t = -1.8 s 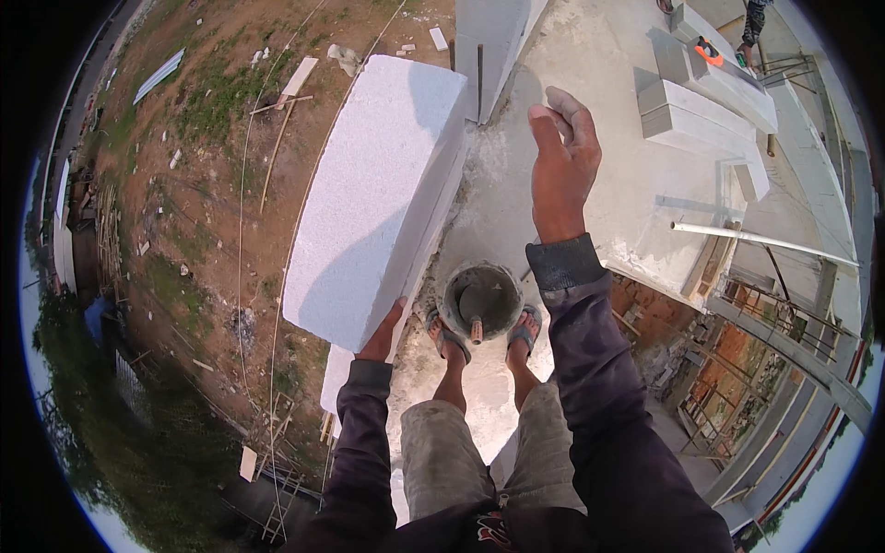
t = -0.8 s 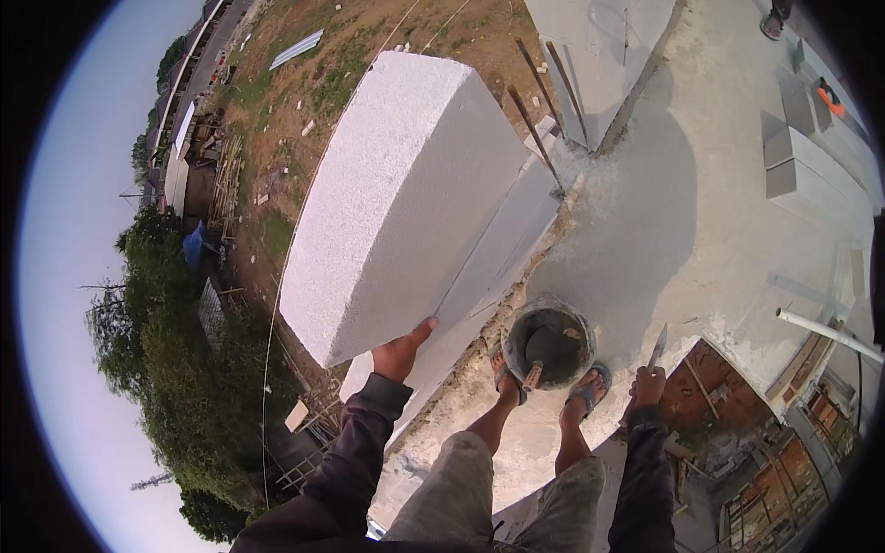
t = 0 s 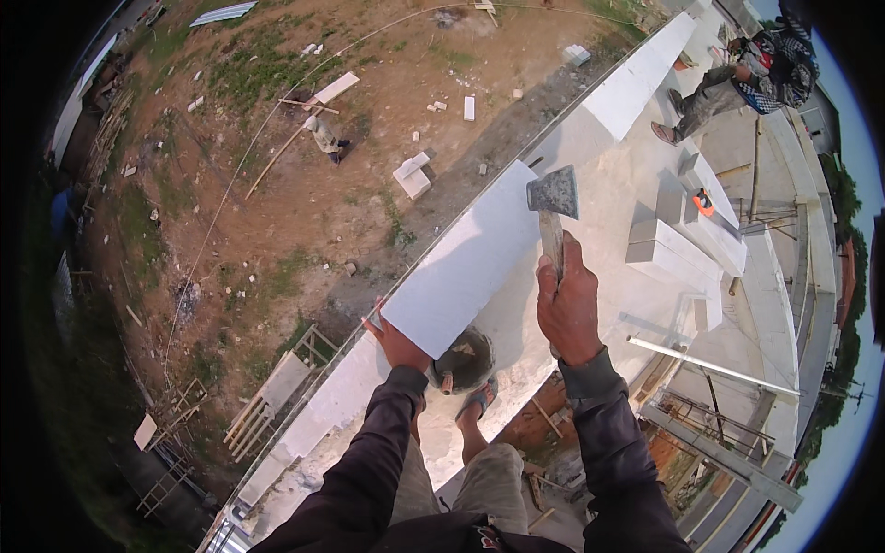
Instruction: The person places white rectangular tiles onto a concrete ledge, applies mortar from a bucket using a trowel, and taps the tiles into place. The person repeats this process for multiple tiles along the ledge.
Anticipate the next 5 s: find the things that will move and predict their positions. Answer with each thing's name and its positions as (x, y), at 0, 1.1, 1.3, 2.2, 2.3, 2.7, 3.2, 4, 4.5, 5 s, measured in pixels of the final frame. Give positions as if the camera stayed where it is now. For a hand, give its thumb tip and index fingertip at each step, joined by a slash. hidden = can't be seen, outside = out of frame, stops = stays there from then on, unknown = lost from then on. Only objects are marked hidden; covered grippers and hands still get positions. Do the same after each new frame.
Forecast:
white rectangular concrete block: (463, 260) (475, 263) (483, 261) (479, 265) (477, 261) (474, 261) (481, 264) (478, 258) (475, 258) (452, 249)
hatchet with wooden handle: (552, 214) (535, 222) (520, 240) (482, 274) (510, 252) (533, 223) (487, 273) (506, 247) (519, 234) (500, 284)
left hand: (433, 322)/(411, 298) (453, 330)/(395, 289) (453, 333)/(400, 294) (453, 333)/(397, 294) (449, 330)/(397, 292) (449, 328)/(396, 292) (454, 333)/(397, 293) (449, 331)/(395, 292) (452, 331)/(396, 291) (427, 336)/(396, 291)
right hand: (546, 262)/(558, 236) (535, 272)/(546, 245) (520, 284)/(534, 250) (497, 320)/(503, 288) (511, 301)/(521, 266) (530, 272)/(544, 243) (500, 326)/(507, 290) (507, 298)/(520, 266) (519, 286)/(531, 258) (501, 336)/(515, 301)

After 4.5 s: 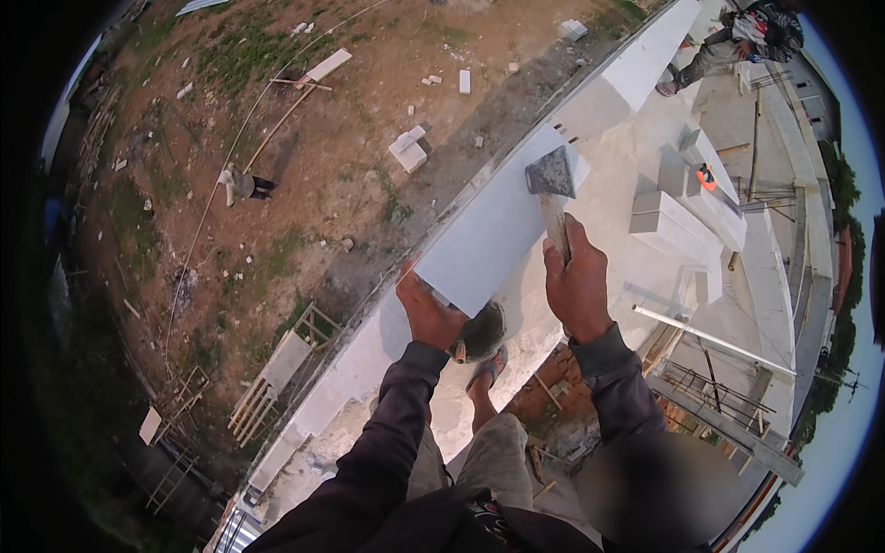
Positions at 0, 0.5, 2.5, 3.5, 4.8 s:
white rectangular concrete block: (491, 224) (473, 219) (373, 355) stops
hatchet with wooden handle: (552, 194) (523, 234) (515, 373) (523, 335) (523, 335)
mortar bucket: (480, 332) (480, 332) (480, 332) (491, 338) (334, 481)
masonry trowel: hidden (465, 339) (465, 339) (490, 341) (376, 469)
left hand: (475, 295)/(418, 255) (445, 302)/(413, 257) (408, 445)/(400, 424) (458, 353)/(455, 351) (350, 480)/(349, 467)
right hand: (550, 246)/(560, 219) (535, 295)/(548, 260) (514, 382)/(519, 382) (489, 361)/(492, 359) (414, 483)/(414, 475)

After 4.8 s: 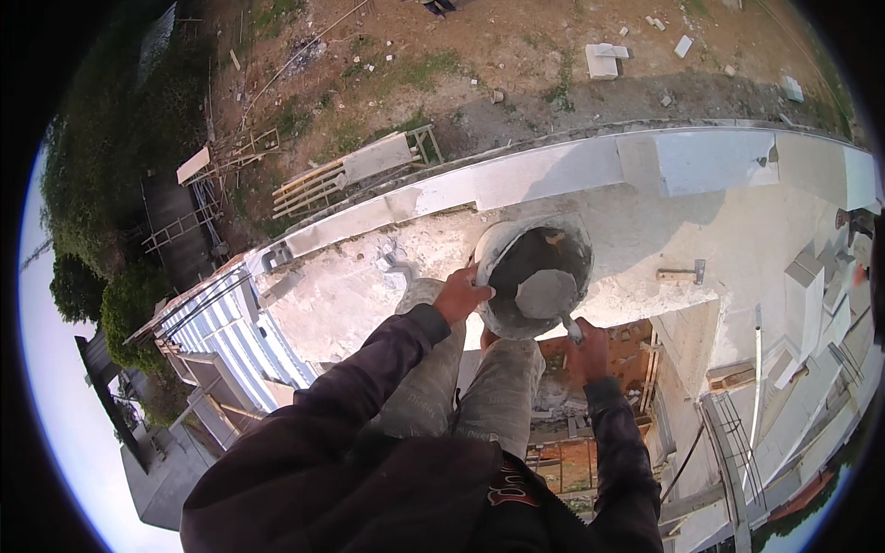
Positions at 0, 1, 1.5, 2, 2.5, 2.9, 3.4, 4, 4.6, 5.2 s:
mortar bucket: (534, 274) (440, 288) (404, 298) (367, 304) (353, 313) (356, 309) (391, 278) (383, 285) (384, 314) (380, 308)
masonry trowel: (549, 296) (449, 296) (451, 233) (461, 187) (411, 205) (392, 222) (402, 277) (376, 290) (398, 201) (342, 226)
left hand: (492, 291)/(494, 275) (396, 311)/(401, 300) (368, 314)/(368, 304) (342, 320)/(346, 308) (337, 336)/(339, 323) (338, 327)/(340, 316) (355, 296)/(359, 283) (345, 306)/(348, 298) (352, 332)/(355, 325) (349, 326)/(352, 322)
right hand: (565, 342)/(570, 332) (459, 341)/(465, 336) (442, 271)/(451, 269) (429, 202)/(434, 206) (382, 223)/(388, 221) (366, 252)/(370, 249) (397, 309)/(401, 302) (387, 316)/(395, 311) (415, 230)/(418, 217) (357, 247)/(355, 242)

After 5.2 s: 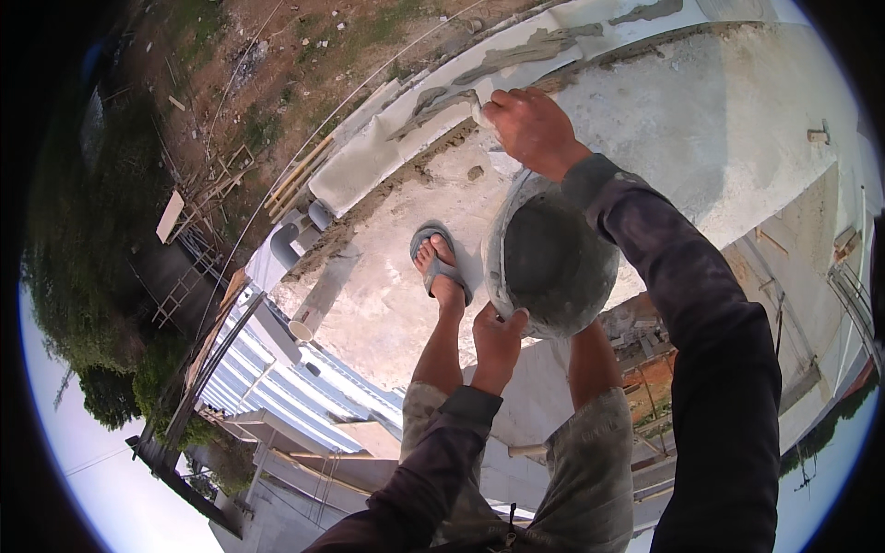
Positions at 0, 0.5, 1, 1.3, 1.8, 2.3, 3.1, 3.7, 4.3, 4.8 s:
mortar bucket: (552, 254) (552, 232) (574, 233) (569, 229) (574, 224) (568, 226) (574, 230) (573, 232) (562, 242) (536, 282)
masonry trowel: (440, 108) (563, 193) (558, 249) (602, 217) outside (668, 19) (642, 16) (687, 33) (571, 56) (486, 94)
left hand: (523, 308)/(521, 297) (524, 291)/(519, 280) (535, 292)/(530, 277) (534, 285)/(528, 273) (535, 279)/(530, 268) (534, 282)/(528, 270) (536, 284)/(531, 281) (534, 288)/(529, 282) (529, 299)/(528, 286) (520, 324)/(518, 312)
right hand: (502, 127)/(496, 116) (610, 240)/(615, 227) (596, 279)/(596, 275) (654, 267)/(658, 274) (739, 45)/(738, 30) (682, 87)/(693, 78) (682, 75)/(682, 68) (678, 81)/(683, 80) (584, 133)/(594, 125) (499, 168)/(510, 159)

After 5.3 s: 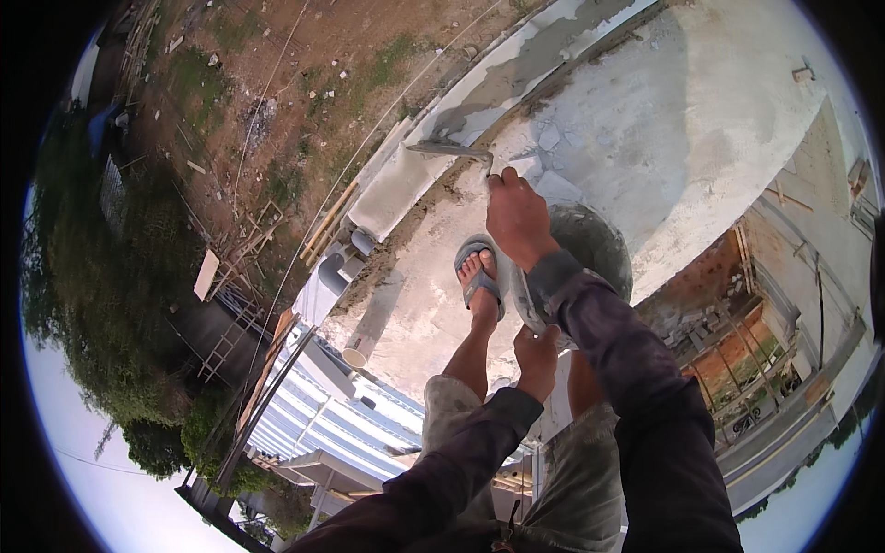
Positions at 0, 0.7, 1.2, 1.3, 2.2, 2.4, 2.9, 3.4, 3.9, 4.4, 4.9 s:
mortar bucket: (578, 263) (567, 275) (571, 272) (568, 272) (573, 278) (571, 275) (575, 265) (555, 278) (554, 276) (564, 276) (576, 253)
masonry trowel: (445, 149) (482, 103) (514, 109) (539, 102) (414, 184) (412, 182) (406, 172) (393, 163) (386, 168) (433, 166) (618, 24)
left hand: (556, 324)/(552, 314) (559, 326)/(557, 315) (555, 328)/(552, 319) (556, 329)/(553, 320) (548, 348)/(558, 335) (532, 336)/(546, 327) (555, 327)/(551, 317) (557, 324)/(553, 313) (555, 322)/(550, 313) (561, 322)/(555, 307) (564, 309)/(557, 294)
right hand: (495, 200)/(498, 185) (527, 158)/(530, 148) (513, 185)/(522, 178) (531, 172)/(542, 164) (449, 248)/(451, 233) (448, 243)/(450, 233) (451, 198)/(450, 196) (469, 186)/(464, 173) (448, 180)/(441, 171) (486, 184)/(490, 177) (650, 65)/(656, 64)

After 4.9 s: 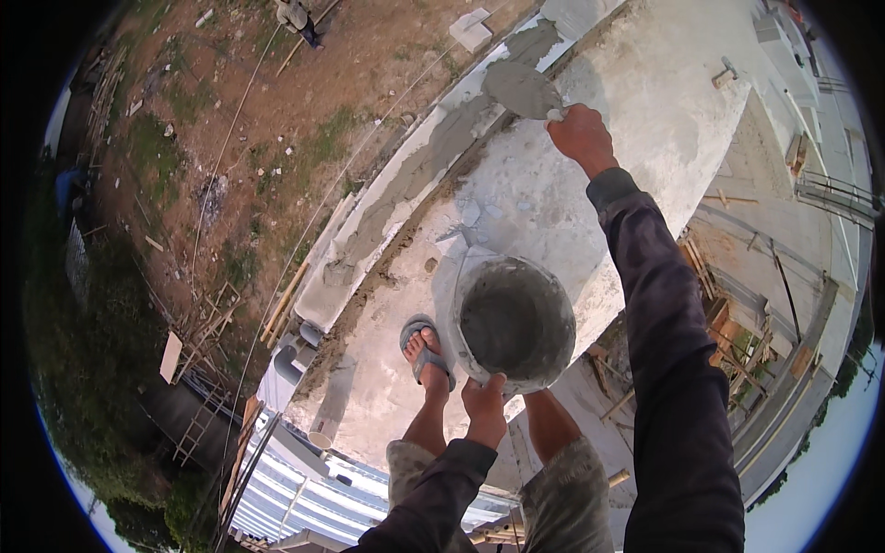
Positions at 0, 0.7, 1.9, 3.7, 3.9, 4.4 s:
mortar bucket: (507, 321) (511, 315) (558, 304) (585, 212) (581, 206) (579, 228)
masonry trowel: (523, 90) (508, 83) (560, 294) (626, 23) (576, 38) (642, 71)
left hand: (503, 374)/(495, 361) (505, 366)/(499, 355) (515, 373)/(511, 351) (571, 270)/(561, 262) (570, 258)/(561, 250) (562, 280)/(545, 262)
right hand: (555, 126)/(563, 122) (545, 130)/(544, 124) (584, 335)/(585, 325) (683, 49)/(693, 62) (615, 50)/(628, 62) (684, 82)/(691, 94)

